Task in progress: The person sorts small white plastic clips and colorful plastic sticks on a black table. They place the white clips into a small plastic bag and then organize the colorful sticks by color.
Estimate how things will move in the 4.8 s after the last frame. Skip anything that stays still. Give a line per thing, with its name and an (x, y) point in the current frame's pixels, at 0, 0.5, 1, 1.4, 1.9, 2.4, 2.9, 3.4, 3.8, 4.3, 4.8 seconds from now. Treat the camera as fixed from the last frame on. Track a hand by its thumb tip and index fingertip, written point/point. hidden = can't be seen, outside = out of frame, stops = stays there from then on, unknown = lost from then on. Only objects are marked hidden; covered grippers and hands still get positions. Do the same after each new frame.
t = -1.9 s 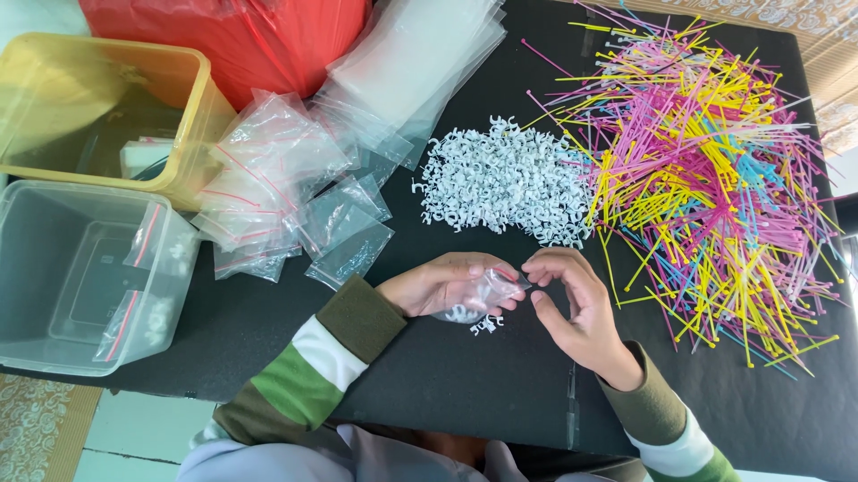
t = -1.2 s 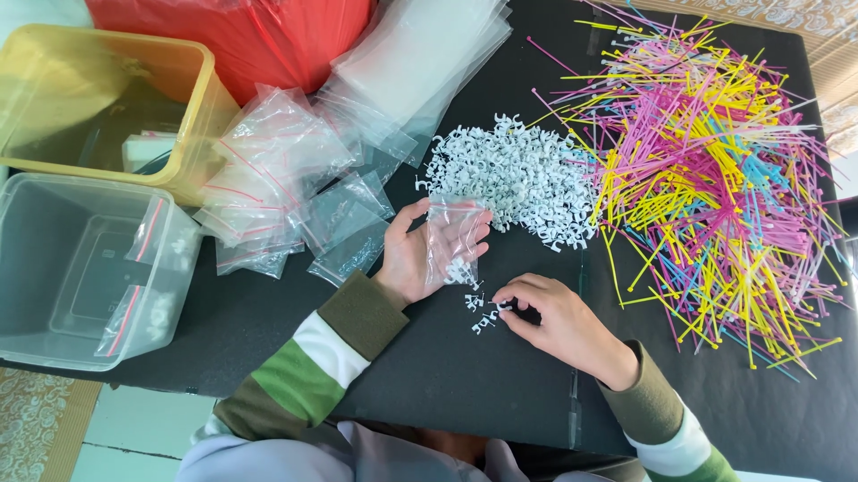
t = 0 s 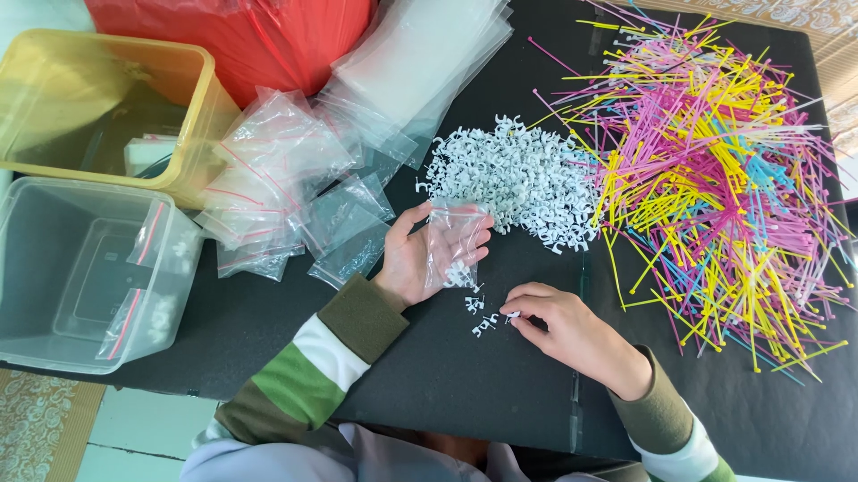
small clear zip bag: (454, 248) (485, 295) (485, 292) (454, 242) (455, 244) (457, 246) (481, 305) (482, 293) (458, 246) (458, 246) (473, 264)
white plastic clip: (512, 316) (558, 270) hidden hidden hidden hidden hidden hidden hidden hidden hidden
white plastic clip: hidden hidden (492, 320) (492, 320) (496, 305) (510, 289) (526, 285) hidden hidden hidden hidden
few white plastic clips: (473, 304) (473, 304) (473, 304) (473, 304) (473, 304) (473, 304) (473, 304) (473, 304) (473, 304) (476, 299) (548, 266)
left hand: (429, 204)/(477, 208) (494, 274)/(520, 268) (489, 260)/(520, 268) (427, 199)/(475, 202) (430, 200)/(478, 205) (433, 201)/(482, 208) (498, 279)/(524, 284) (489, 263)/(520, 275) (436, 203)/(484, 211) (434, 200)/(481, 208) (463, 220)/(504, 231)
right hand: (516, 325)/(502, 316) (557, 278)/(557, 260) (543, 283)/(540, 268) (503, 311)/(474, 292) (500, 307)/(496, 301) (511, 294)/(503, 287) (525, 289)/(531, 281) (534, 291)/(530, 275) (501, 297)/(495, 276) (485, 306)/(478, 301) (550, 268)/(551, 258)

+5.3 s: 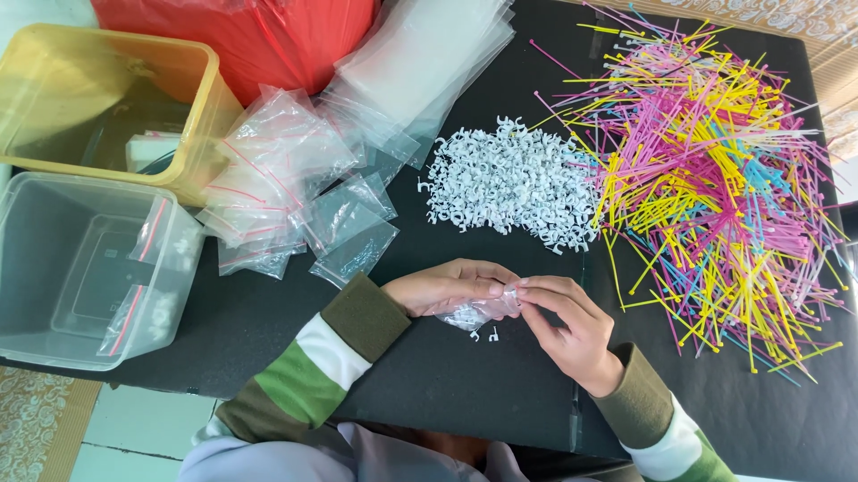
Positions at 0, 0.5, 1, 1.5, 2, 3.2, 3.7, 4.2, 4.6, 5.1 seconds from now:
small clear zip bag: (480, 308) (482, 286) (457, 245) (457, 246) (466, 257) (481, 301) (486, 270) (516, 260) (516, 260) (520, 255)
pair of white plastic clips: (484, 335) (484, 335) (496, 321) (508, 307) (519, 293) (516, 285) hidden hidden hidden hidden
left hand: (499, 288)/(521, 284) (483, 252)/(518, 263) (436, 205)/(483, 210) (434, 205)/(482, 213) (453, 214)/(495, 226) (499, 275)/(522, 270) (461, 228)/(515, 239) (509, 280)/(513, 269) (515, 299)/(515, 281) (510, 293)/(511, 273)
right hand: (519, 296)/(520, 292) (542, 297)/(544, 281) (496, 350)/(453, 330) (500, 327)/(488, 320) (520, 300)/(512, 288) (529, 305)/(524, 291) (483, 313)/(492, 283) (513, 287)/(513, 281) (525, 280)/(519, 286) (512, 293)/(513, 293)

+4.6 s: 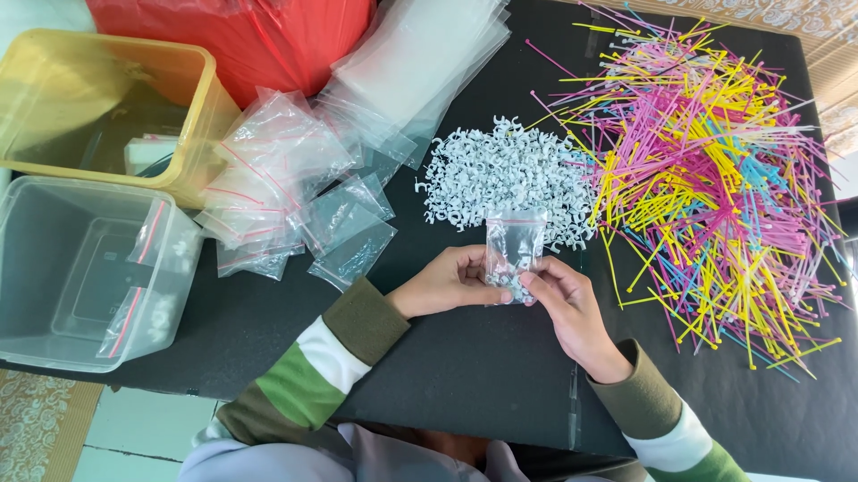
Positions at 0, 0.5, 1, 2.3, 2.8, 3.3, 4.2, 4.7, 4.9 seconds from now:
small clear zip bag: (513, 257) (517, 251) (529, 250) (518, 281) (522, 288) (528, 293) (536, 308) stops
left hand: (513, 295)/(514, 278) (508, 289)/(509, 269) (510, 293)/(507, 286) (493, 296)/(495, 295) (493, 292)/(496, 286) (500, 301)/(504, 290) (514, 317)/(515, 310) (509, 316)/(502, 309) (511, 315)/(504, 308)
right hand: (523, 277)/(517, 282) (510, 290)/(511, 290) (513, 293)/(515, 288) (560, 286)/(556, 265) (582, 296)/(544, 307) (558, 297)/(526, 295) (550, 316)/(530, 319) (531, 312)/(523, 309) (531, 314)/(523, 310)

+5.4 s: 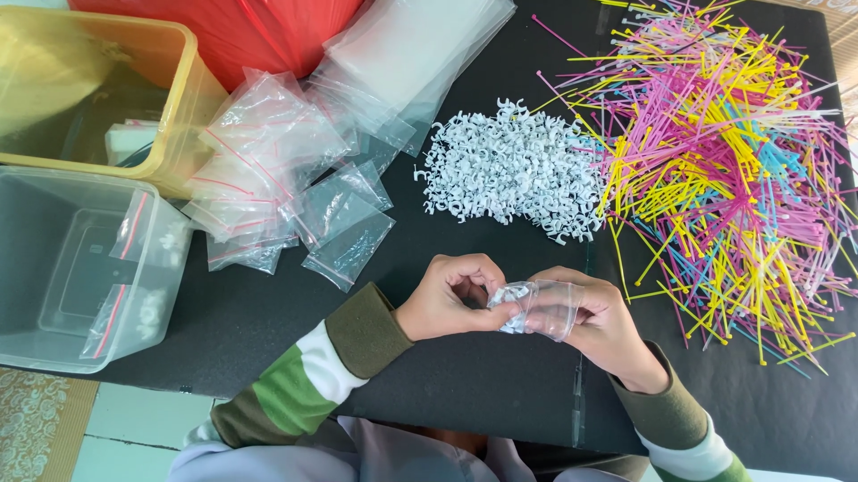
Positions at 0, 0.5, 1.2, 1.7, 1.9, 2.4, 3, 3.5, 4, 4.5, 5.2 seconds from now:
small clear zip bag: (534, 308) (529, 296) (524, 295) (525, 296) (524, 295) (527, 288) (496, 237) (503, 245) (520, 268) (524, 248) (512, 241)
left hand: (514, 310)/(501, 300) (513, 303)/(498, 290) (499, 293)/(499, 286) (499, 291)/(501, 287) (494, 288)/(497, 285) (486, 287)/(503, 272) (488, 241)/(493, 245) (495, 249)/(498, 246) (508, 263)/(518, 254) (511, 285)/(510, 254) (508, 289)/(505, 277)
right hand: (526, 324)/(521, 307) (520, 305)/(517, 300) (530, 302)/(525, 302) (529, 305)/(526, 301) (536, 302)/(534, 298) (555, 286)/(547, 285) (626, 236)/(622, 234) (546, 264)/(545, 266) (551, 266)/(537, 261) (532, 274)/(527, 268) (521, 281)/(515, 279)

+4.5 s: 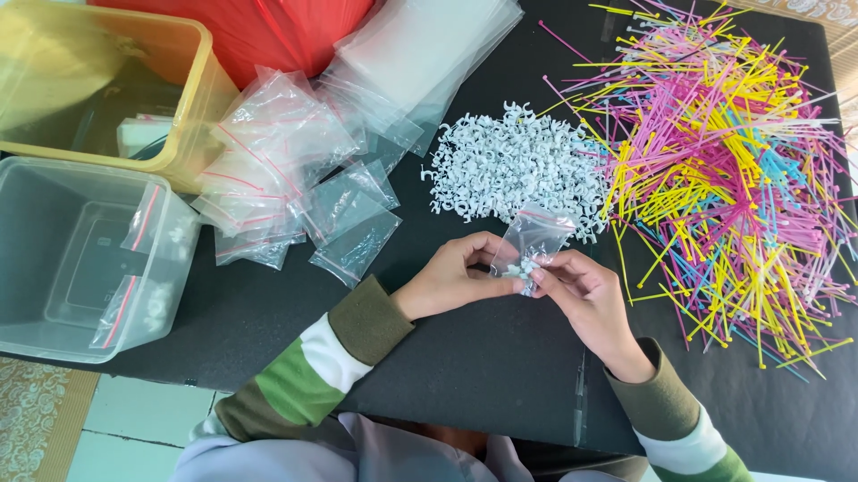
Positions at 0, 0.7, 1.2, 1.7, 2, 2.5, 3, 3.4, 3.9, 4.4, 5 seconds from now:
small clear zip bag: (531, 249) (518, 242) (523, 249) (525, 267) (502, 286) (508, 290) (516, 299) (516, 307) (520, 287) (517, 287) (428, 286)
left hand: (518, 286)/(516, 255) (515, 290)/(511, 278) (511, 293)/(513, 270) (512, 279)/(516, 265) (510, 277)/(517, 275) (504, 266)/(503, 270) (510, 273)/(507, 278) (513, 280)/(510, 282) (509, 261)/(505, 274) (510, 266)/(505, 269) (416, 334)/(405, 279)
right hand: (538, 275)/(533, 269) (527, 282)/(521, 280) (519, 283)/(515, 270) (526, 275)/(517, 268) (524, 281)/(512, 271) (541, 271)/(530, 280) (537, 275)/(531, 284) (529, 278)/(524, 283) (548, 266)/(542, 280) (542, 269)/(541, 285) (458, 273)/(452, 265)

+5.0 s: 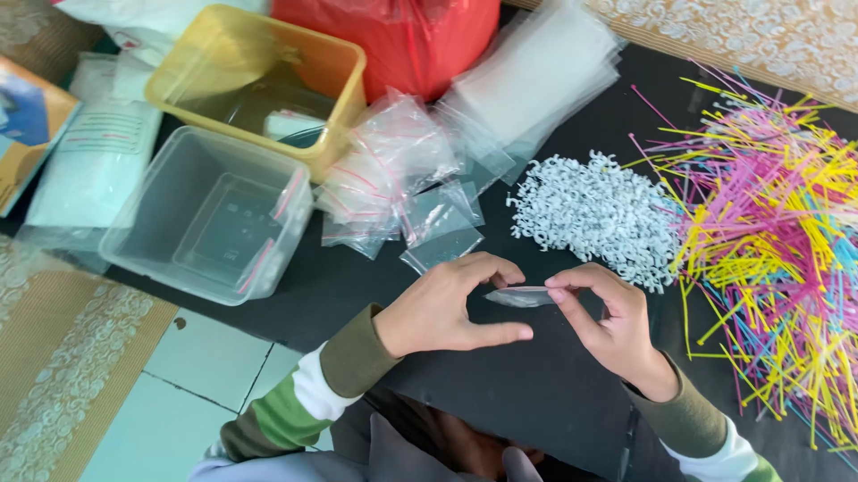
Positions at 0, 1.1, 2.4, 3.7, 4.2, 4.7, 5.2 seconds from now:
small clear zip bag: (523, 296) (263, 196) (263, 203) hidden hidden hidden hidden
left hand: (526, 330)/(518, 283) (270, 227)/(248, 215) (248, 226)/(248, 207) (704, 312)/(713, 274) (727, 272)/(721, 261) (721, 260)/(706, 255) (751, 272)/(747, 261)
right hand: (553, 289)/(549, 281) (250, 161)/(257, 167) (295, 187)/(272, 181) (783, 280)/(785, 281) (743, 281)/(748, 266) (737, 285)/(730, 273) (784, 287)/(785, 282)

